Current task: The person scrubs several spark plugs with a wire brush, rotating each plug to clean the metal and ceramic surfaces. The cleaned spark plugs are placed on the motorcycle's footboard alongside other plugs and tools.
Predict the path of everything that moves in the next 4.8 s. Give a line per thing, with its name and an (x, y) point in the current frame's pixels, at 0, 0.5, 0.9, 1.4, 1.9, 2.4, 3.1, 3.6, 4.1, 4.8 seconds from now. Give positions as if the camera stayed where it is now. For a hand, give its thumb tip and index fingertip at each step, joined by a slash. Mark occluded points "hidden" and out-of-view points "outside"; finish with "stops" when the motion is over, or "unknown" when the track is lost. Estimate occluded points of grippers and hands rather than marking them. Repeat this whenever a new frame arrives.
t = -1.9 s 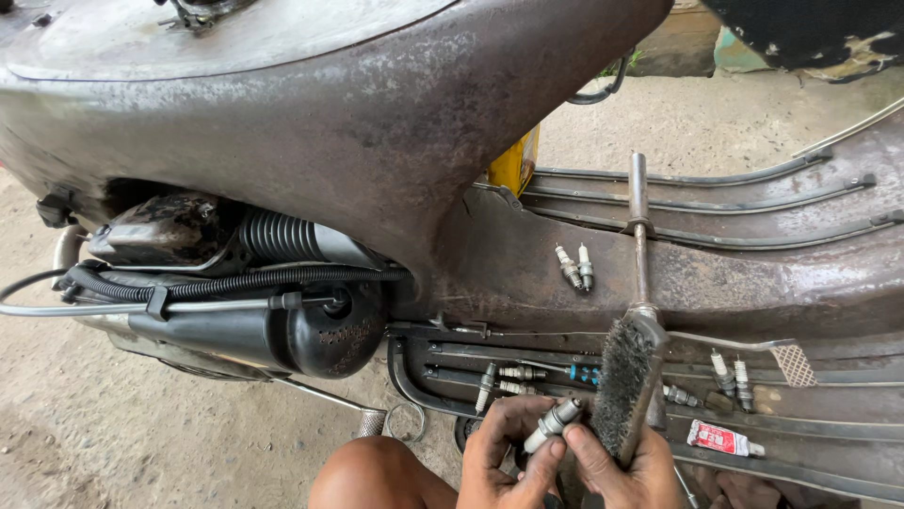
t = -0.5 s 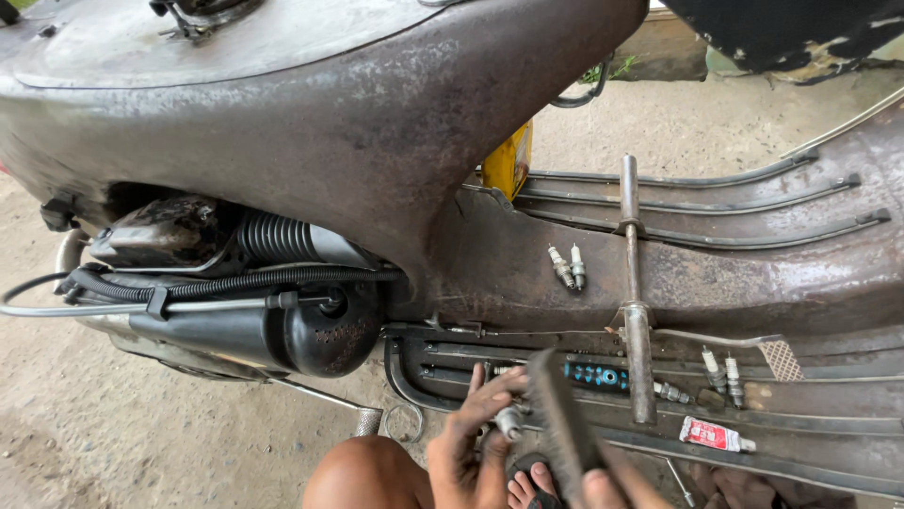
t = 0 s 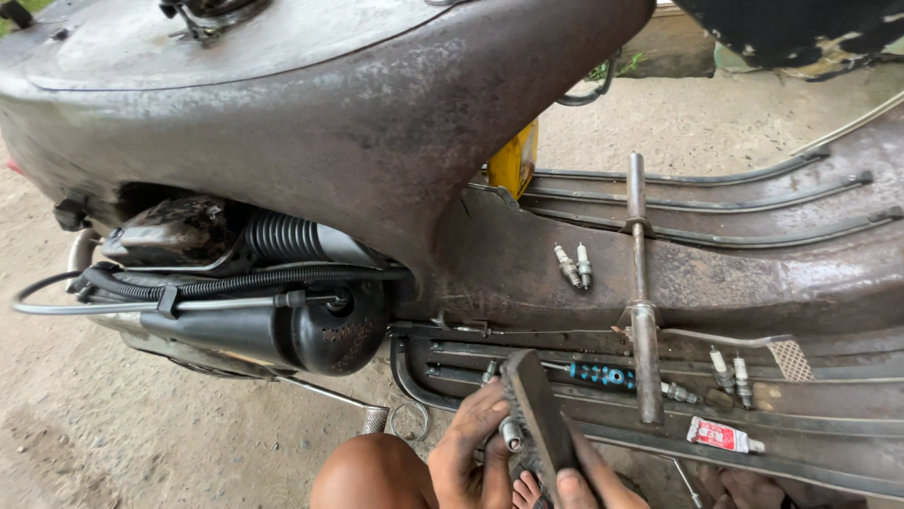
wire brush: (541, 424) (580, 412) (600, 443) (575, 446) (553, 387) (525, 399) (533, 386) (568, 358) (550, 391) (598, 389)
spark plug: (511, 433) (512, 426) (546, 439) (538, 412) (523, 426) (500, 423) (524, 431) (538, 426) (531, 427) (521, 406)
left hand: (511, 443)/(515, 412) (515, 433)/(506, 415) (540, 439)/(529, 417) (547, 427)/(543, 380) (505, 412)/(523, 394) (495, 404)/(495, 409) (510, 405)/(507, 413) (529, 407)/(531, 413) (519, 408)/(525, 410) (508, 403)/(514, 397)
right hand: (573, 467)/(553, 412) (584, 470)/(584, 423) (542, 459)/(553, 433) (546, 451)/(564, 420) (593, 426)/(576, 386) (551, 436)/(550, 389) (557, 426)/(558, 379) (591, 402)/(579, 358) (583, 428)/(575, 392) (561, 442)/(566, 394)

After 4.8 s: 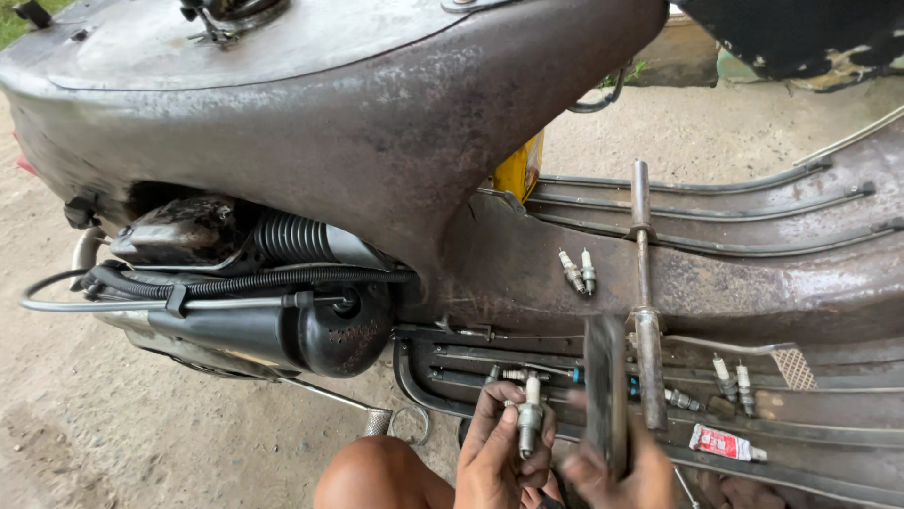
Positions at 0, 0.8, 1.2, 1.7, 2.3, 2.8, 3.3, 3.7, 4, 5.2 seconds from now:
wire brush: (606, 399) (565, 419) (579, 417) (595, 390) (545, 400) (548, 391) (551, 395) (606, 422) (579, 430) (544, 380)
spark plug: (530, 414) (540, 408) (546, 405) (518, 400) (521, 419) (530, 429) (538, 435) (540, 418) (543, 409) (529, 406)
left hand: (516, 412)/(522, 405) (536, 417)/(540, 399) (540, 417)/(540, 377) (502, 411)/(523, 385) (512, 420)/(521, 408) (513, 422)/(527, 414) (521, 427)/(532, 418) (522, 428)/(531, 403) (536, 426)/(535, 400) (517, 408)/(526, 380)
right hand: (569, 451)/(574, 403) (545, 443)/(565, 419) (553, 433)/(568, 421) (615, 439)/(588, 387) (562, 436)/(565, 380) (561, 438)/(566, 380) (564, 439)/(571, 380) (562, 466)/(583, 410) (548, 454)/(568, 433) (559, 415)/(570, 363)

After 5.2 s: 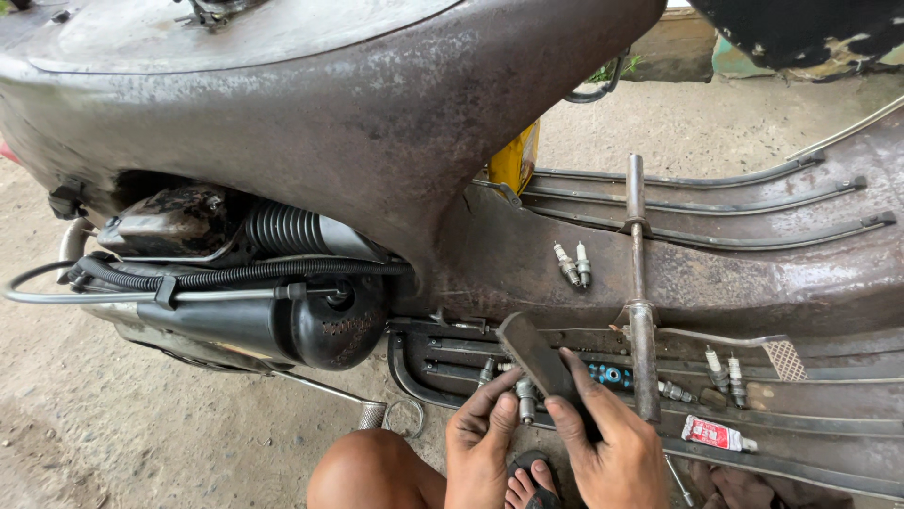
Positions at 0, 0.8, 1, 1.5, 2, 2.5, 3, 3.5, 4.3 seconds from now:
wire brush: (541, 370) (546, 366) (545, 378) (544, 373) (588, 370) (606, 407) (576, 416) (570, 393) (547, 399)
spark plug: (525, 397) (525, 390) (517, 393) (518, 394) (532, 392) (551, 398) (525, 402) (526, 406) (523, 417)
left hand: (514, 398)/(523, 371) (541, 422)/(517, 360) (537, 413)/(515, 367) (539, 419)/(519, 364) (546, 428)/(533, 367) (553, 431)/(549, 377) (511, 406)/(530, 378) (546, 439)/(534, 372) (531, 436)/(523, 377)
right hand: (556, 405)/(567, 354) (556, 411)/(570, 357) (557, 423)/(570, 369) (556, 418)/(568, 366) (579, 417)/(571, 385) (564, 437)/(569, 432) (545, 447)/(559, 416) (585, 436)/(586, 396) (571, 440)/(570, 393)

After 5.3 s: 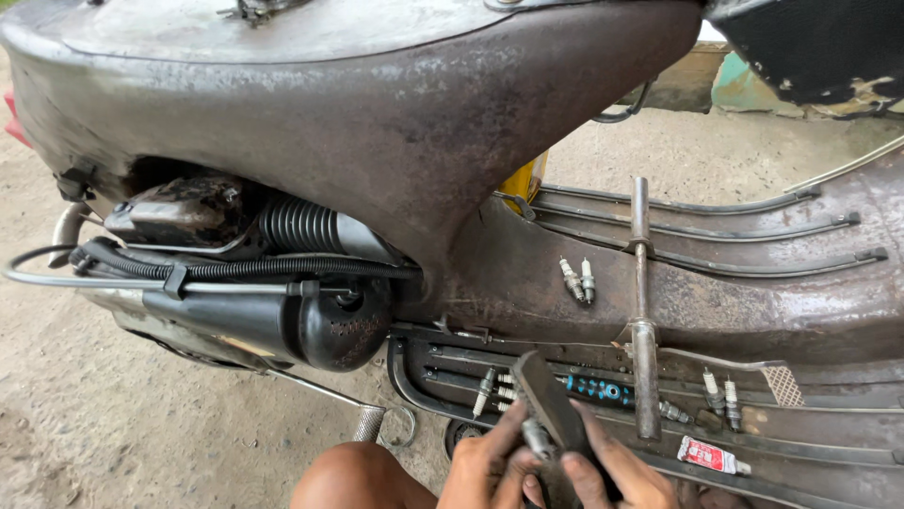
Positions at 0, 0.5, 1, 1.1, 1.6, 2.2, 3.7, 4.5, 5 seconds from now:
wire brush: (552, 409) (540, 377) (580, 442) (577, 442) (535, 451) (541, 396) (574, 448) (556, 396) (556, 411)
spark plug: (535, 436) (557, 448) (536, 440) (537, 436) (530, 431) (522, 426) hidden (539, 434) (538, 435)
left hand: (541, 453)/(540, 402) (553, 457)/(559, 410) (537, 454)/(544, 397) (545, 454)/(541, 398) (532, 448)/(528, 396) (529, 441)/(522, 392) (558, 444)/(549, 402) (548, 447)/(538, 393) (541, 444)/(542, 400)
right hand: (570, 451)/(577, 397) (561, 419)/(567, 363) (533, 476)/(552, 436) (539, 463)/(557, 434) (535, 484)/(539, 421) (563, 446)/(570, 393) (556, 464)/(569, 440) (578, 443)/(581, 388) (577, 450)/(580, 399)

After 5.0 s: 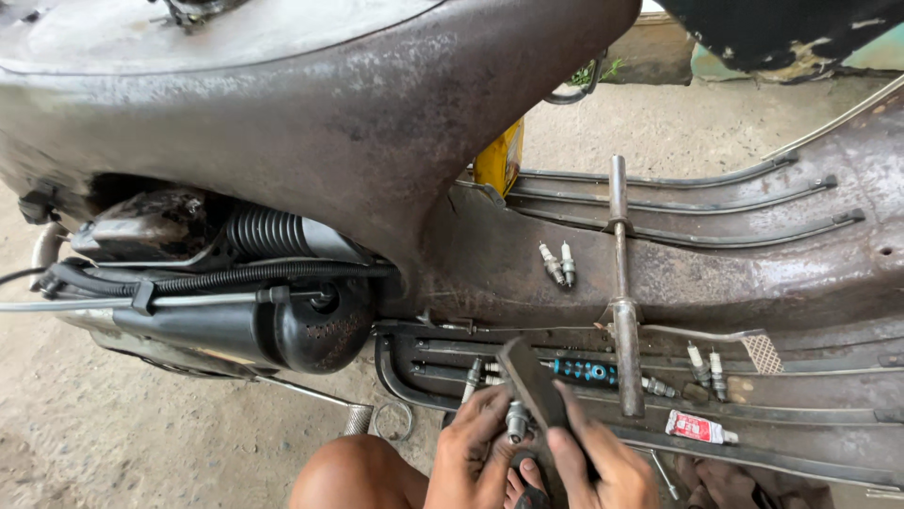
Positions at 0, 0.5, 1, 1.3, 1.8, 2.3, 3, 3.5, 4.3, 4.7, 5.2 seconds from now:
wire brush: (537, 394) (570, 398) (539, 394) (529, 373) (515, 393) (598, 370) (558, 374) (535, 386) (580, 380) (575, 386) (577, 370)
spark plug: (517, 420) (492, 405) (497, 410) (504, 416) (478, 399) (529, 408) (526, 401) (511, 403) (526, 417) (527, 422) (534, 415)
left hand: (520, 428)/(520, 385) (493, 423)/(508, 376) (500, 421)/(506, 388) (509, 428)/(505, 404) (491, 408)/(486, 388) (525, 423)/(524, 392) (526, 412)/(520, 381) (515, 409)/(515, 386) (533, 432)/(525, 397) (524, 431)/(525, 404) (531, 437)/(530, 406)
right hand: (558, 431)/(560, 381) (601, 439)/(581, 399) (553, 445)/(560, 392) (539, 421)/(558, 358) (532, 432)/(543, 380) (566, 411)/(558, 397) (581, 427)/(580, 373) (558, 423)/(562, 366) (552, 419)/(550, 412) (556, 430)/(544, 412) (575, 410)/(550, 389)

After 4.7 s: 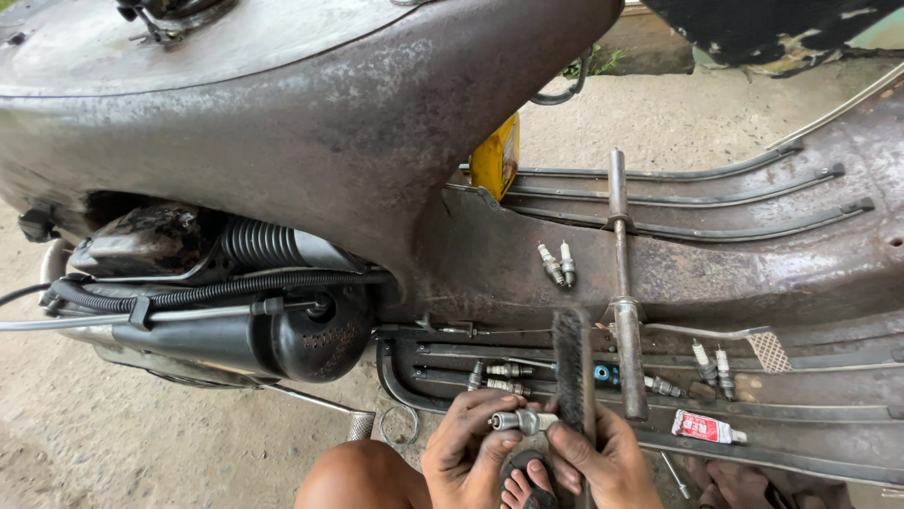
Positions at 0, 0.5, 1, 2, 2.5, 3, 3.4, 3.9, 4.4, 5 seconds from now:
wire brush: (573, 385) (575, 368) (540, 372) (574, 378) (618, 367) (531, 392) (525, 367) (561, 379) (551, 399) (565, 394)
spark plug: (524, 421) (530, 415) (516, 413) (507, 407) (529, 408) (493, 404) (506, 415) (482, 392) (467, 396) (459, 398)
left hand: (517, 431)/(518, 404) (523, 437)/(523, 406) (510, 421)/(508, 403) (494, 422)/(494, 399) (524, 419)/(530, 389) (494, 409)/(502, 388) (515, 421)/(512, 392) (477, 402)/(470, 382) (462, 411)/(452, 386) (448, 417)/(445, 403)
right hand: (556, 430)/(544, 411) (574, 408)/(549, 388) (557, 415)/(552, 372) (545, 413)/(545, 427) (560, 401)/(557, 401) (544, 434)/(560, 392) (540, 410)/(556, 349) (577, 426)/(592, 363) (568, 437)/(574, 382) (590, 428)/(567, 418)

